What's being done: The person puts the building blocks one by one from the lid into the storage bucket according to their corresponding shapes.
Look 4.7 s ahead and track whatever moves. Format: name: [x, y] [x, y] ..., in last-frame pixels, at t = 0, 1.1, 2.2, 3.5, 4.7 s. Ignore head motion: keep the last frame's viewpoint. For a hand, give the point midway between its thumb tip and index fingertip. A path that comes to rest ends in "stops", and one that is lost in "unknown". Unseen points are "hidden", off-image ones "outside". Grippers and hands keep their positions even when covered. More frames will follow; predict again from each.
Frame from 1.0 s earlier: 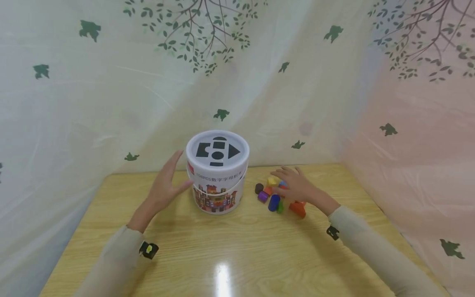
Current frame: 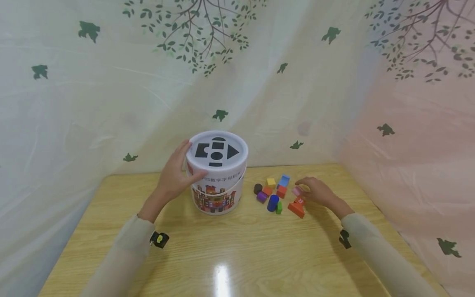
small pink block: [297, 191] [296, 191] [294, 189] [294, 185] [274, 139]
right hand: [299, 189] [297, 190] [292, 188] [294, 186] [272, 139]

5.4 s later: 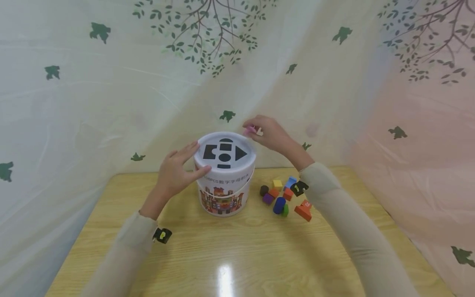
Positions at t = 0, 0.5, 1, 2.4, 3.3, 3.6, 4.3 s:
small pink block: [249, 131] [233, 132] [226, 136] hidden hidden hidden hidden
right hand: [247, 131] [231, 132] [222, 136] [230, 137] [268, 146] [279, 154] [292, 173]

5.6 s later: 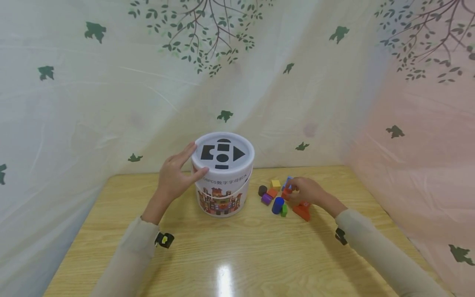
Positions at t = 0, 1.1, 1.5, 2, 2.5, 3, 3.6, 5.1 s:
red cube block: [286, 194] [286, 194] [288, 194] [290, 186] [285, 162] [267, 137] [241, 133] [224, 144]
right hand: [288, 194] [285, 197] [288, 197] [291, 187] [286, 161] [270, 136] [243, 133] [224, 145]

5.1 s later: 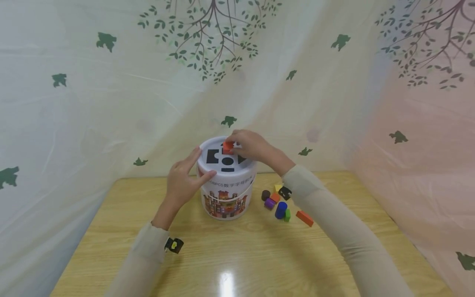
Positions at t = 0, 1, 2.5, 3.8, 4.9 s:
right hand: [228, 149] [231, 148] [268, 148] [281, 186] [279, 190]

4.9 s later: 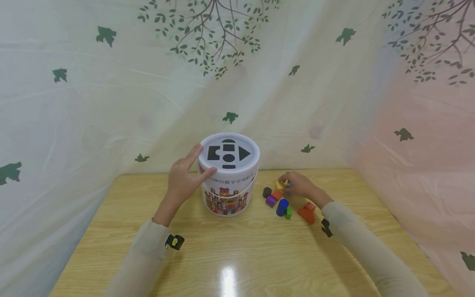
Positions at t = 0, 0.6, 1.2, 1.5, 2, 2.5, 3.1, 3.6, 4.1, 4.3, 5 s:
yellow cube block: [281, 185] [280, 184] [277, 179] [280, 174] [279, 159] [261, 141] [236, 139] [230, 140] [229, 141] stops
right hand: [281, 187] [280, 186] [279, 179] [280, 175] [281, 158] [266, 140] [240, 138] [233, 139] [232, 140] stops

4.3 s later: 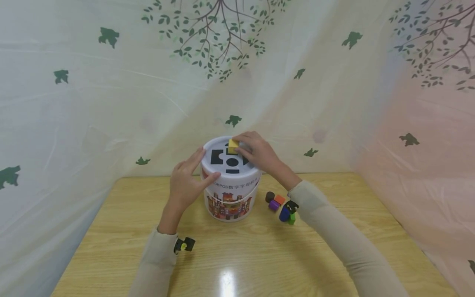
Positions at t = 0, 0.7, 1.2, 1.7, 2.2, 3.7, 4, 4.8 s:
right hand: [234, 145] [233, 147] [233, 148] [234, 148] [235, 146] [269, 168] [273, 186] [284, 208]

